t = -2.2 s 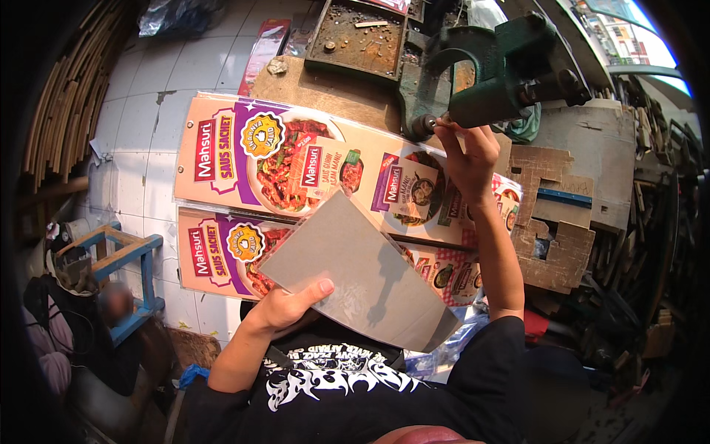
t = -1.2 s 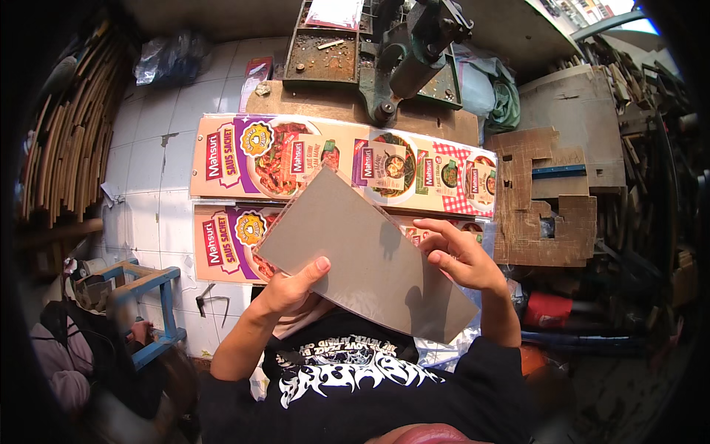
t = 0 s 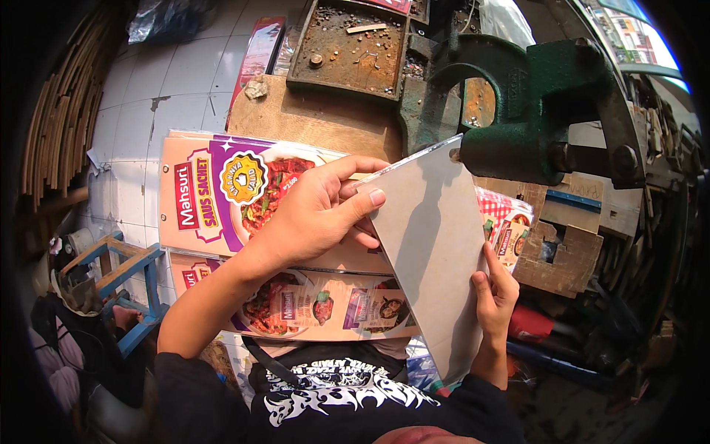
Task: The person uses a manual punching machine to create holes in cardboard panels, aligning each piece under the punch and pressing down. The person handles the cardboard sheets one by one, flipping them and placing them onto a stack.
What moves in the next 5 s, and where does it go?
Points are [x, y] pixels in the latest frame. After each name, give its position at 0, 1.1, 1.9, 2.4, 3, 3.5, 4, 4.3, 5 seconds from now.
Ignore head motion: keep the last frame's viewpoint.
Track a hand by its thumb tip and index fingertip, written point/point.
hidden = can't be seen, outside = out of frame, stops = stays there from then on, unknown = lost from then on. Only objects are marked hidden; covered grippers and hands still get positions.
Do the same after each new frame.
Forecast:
left hand: [382, 195]/[388, 169] [381, 191]/[386, 170] [382, 189]/[389, 176] [379, 178]/[393, 179] [380, 175]/[394, 176] [380, 179]/[394, 180] [379, 178]/[393, 183] [378, 180]/[394, 177] [378, 184]/[393, 185]

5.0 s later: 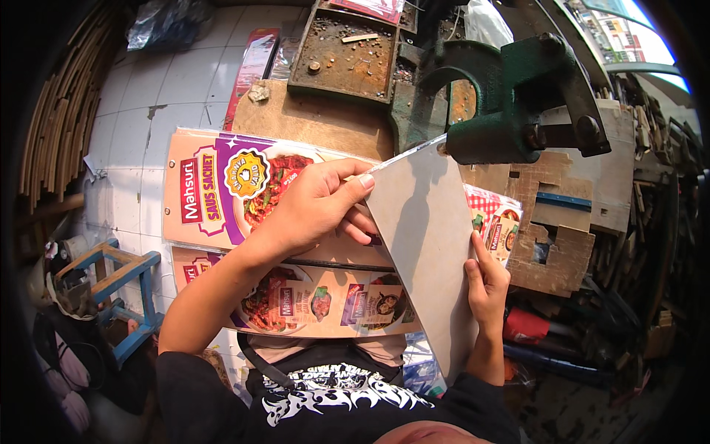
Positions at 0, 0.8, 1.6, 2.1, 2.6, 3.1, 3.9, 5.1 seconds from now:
long printed Mahsuri sauce cardboard panel with grey back: [428, 244] [421, 279] [404, 278] [407, 282] [407, 284] [406, 282] [415, 292] [440, 320]
left hand: [372, 179]/[386, 181] [379, 201]/[378, 209] [344, 217]/[349, 215] [346, 219]/[351, 219] [348, 219]/[351, 220] [347, 219]/[351, 218] [355, 229]/[356, 219] [400, 238]/[398, 214]
right hand: [470, 260]/[476, 233] [451, 294]/[470, 262] [465, 108]/[470, 106] [469, 118]/[462, 115] [439, 139]/[431, 138] [433, 141]/[427, 138] [451, 283]/[465, 251] [471, 298]/[485, 267]

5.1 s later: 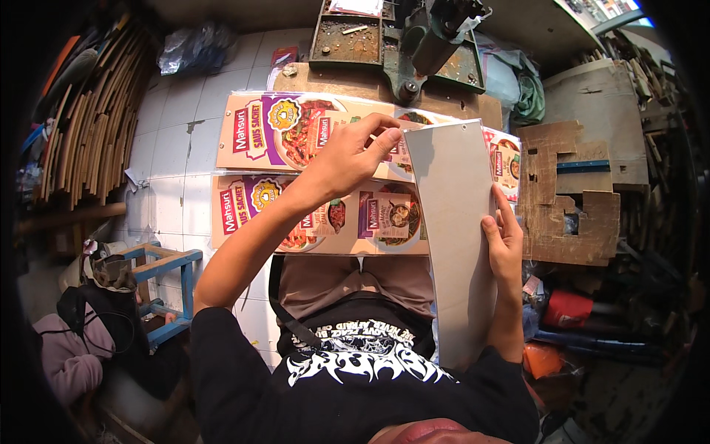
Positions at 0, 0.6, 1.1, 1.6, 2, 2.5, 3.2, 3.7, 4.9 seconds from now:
long printed Mahsuri sauce cardboard panel with grey back: [457, 233] [447, 172] [446, 155] [447, 159] [450, 160] [449, 161] [451, 177] [449, 183] [479, 271]
left hand: [398, 138]/[399, 132] [400, 100]/[404, 107] [398, 101]/[401, 107] [402, 107]/[404, 111] [404, 106]/[406, 109] [404, 106]/[406, 109] [398, 100]/[400, 106] [396, 99]/[397, 103] [334, 229]/[348, 129]
right hand: [487, 217]/[494, 188] [479, 174]/[485, 150] [481, 168]/[489, 145] [483, 172]/[492, 149] [484, 176]/[493, 152] [482, 172]/[492, 147] [476, 167]/[480, 141] [475, 166]/[481, 141] [438, 296]/[423, 288]

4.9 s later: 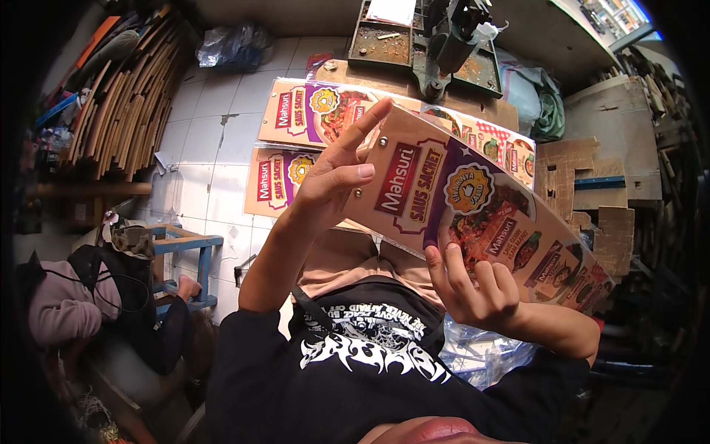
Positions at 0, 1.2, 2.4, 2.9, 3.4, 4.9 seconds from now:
long printed Mahsuri sauce cardboard panel with grey back: [488, 216] [414, 131] stops
long printed Mahsuri sauce cardboard panel with grey back: [355, 194] [355, 194] [384, 197] [385, 204] [389, 202] [401, 159]
left hand: [367, 170]/[382, 104] [301, 166]/[286, 117] [253, 178]/[245, 167] [253, 184]/[245, 176] [240, 184]/[228, 171] [339, 115]/[334, 91]
right hand: [452, 259]/[439, 246] [508, 212]/[531, 173] [514, 224]/[523, 216] [519, 232]/[524, 227] [548, 238]/[549, 230] [498, 92]/[495, 90]

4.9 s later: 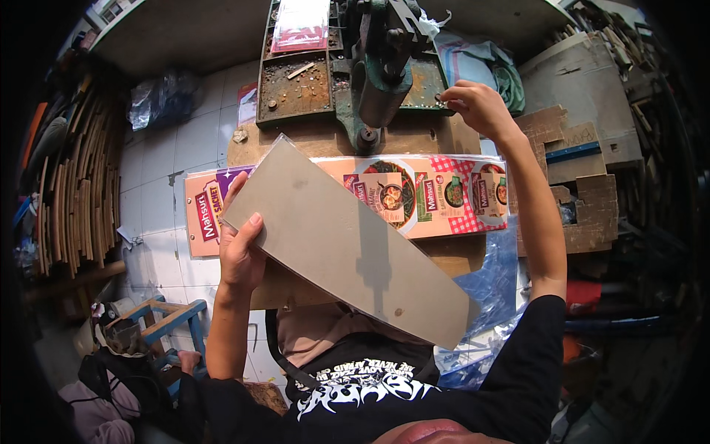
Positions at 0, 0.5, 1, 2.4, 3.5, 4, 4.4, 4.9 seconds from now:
long printed Mahsuri sauce cardboard panel with grey back: [344, 244] [340, 236] [338, 238] [404, 232] [393, 210] [392, 210] [375, 201] [391, 209]
left hand: [257, 217]/[246, 176] [261, 215]/[252, 174] [261, 214]/[254, 172] [345, 187]/[350, 173] [340, 185]/[353, 176] [342, 184]/[357, 174] stops
right hand: [450, 104]/[446, 101] [431, 91]/[430, 86] [422, 92]/[421, 88] [442, 225]/[446, 187] [447, 220]/[447, 188] [450, 223]/[450, 194] unknown

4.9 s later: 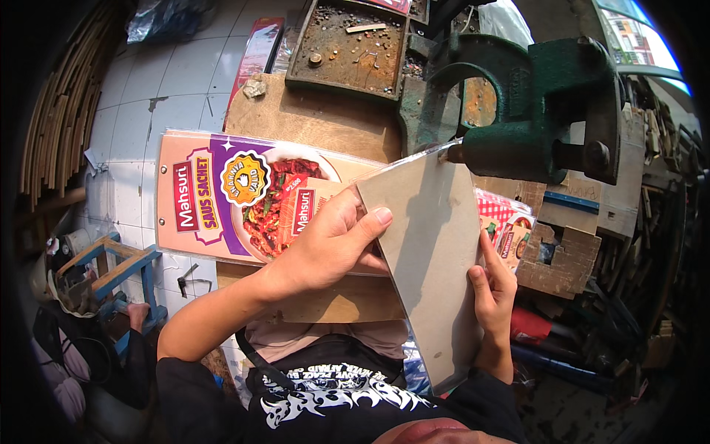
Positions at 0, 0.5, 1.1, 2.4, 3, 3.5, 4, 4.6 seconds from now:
long printed Mahsuri sauce cardboard panel with grey back: [434, 255] [434, 255] [433, 256] [337, 357] [380, 288] [373, 278] [294, 404] [308, 390]
left hand: [391, 209]/[401, 187] [390, 209]/[402, 190] [392, 208]/[404, 190] [285, 290]/[312, 284] [278, 231]/[311, 214] [282, 225]/[310, 201] [215, 316]/[244, 319] [225, 317]/[247, 310]
right hand: [472, 266]/[483, 235] [472, 265]/[483, 233] [472, 265]/[481, 232] [384, 402]/[379, 388] [499, 141]/[498, 134] [477, 109]/[480, 105] [513, 156]/[508, 158] [444, 162]/[448, 154]

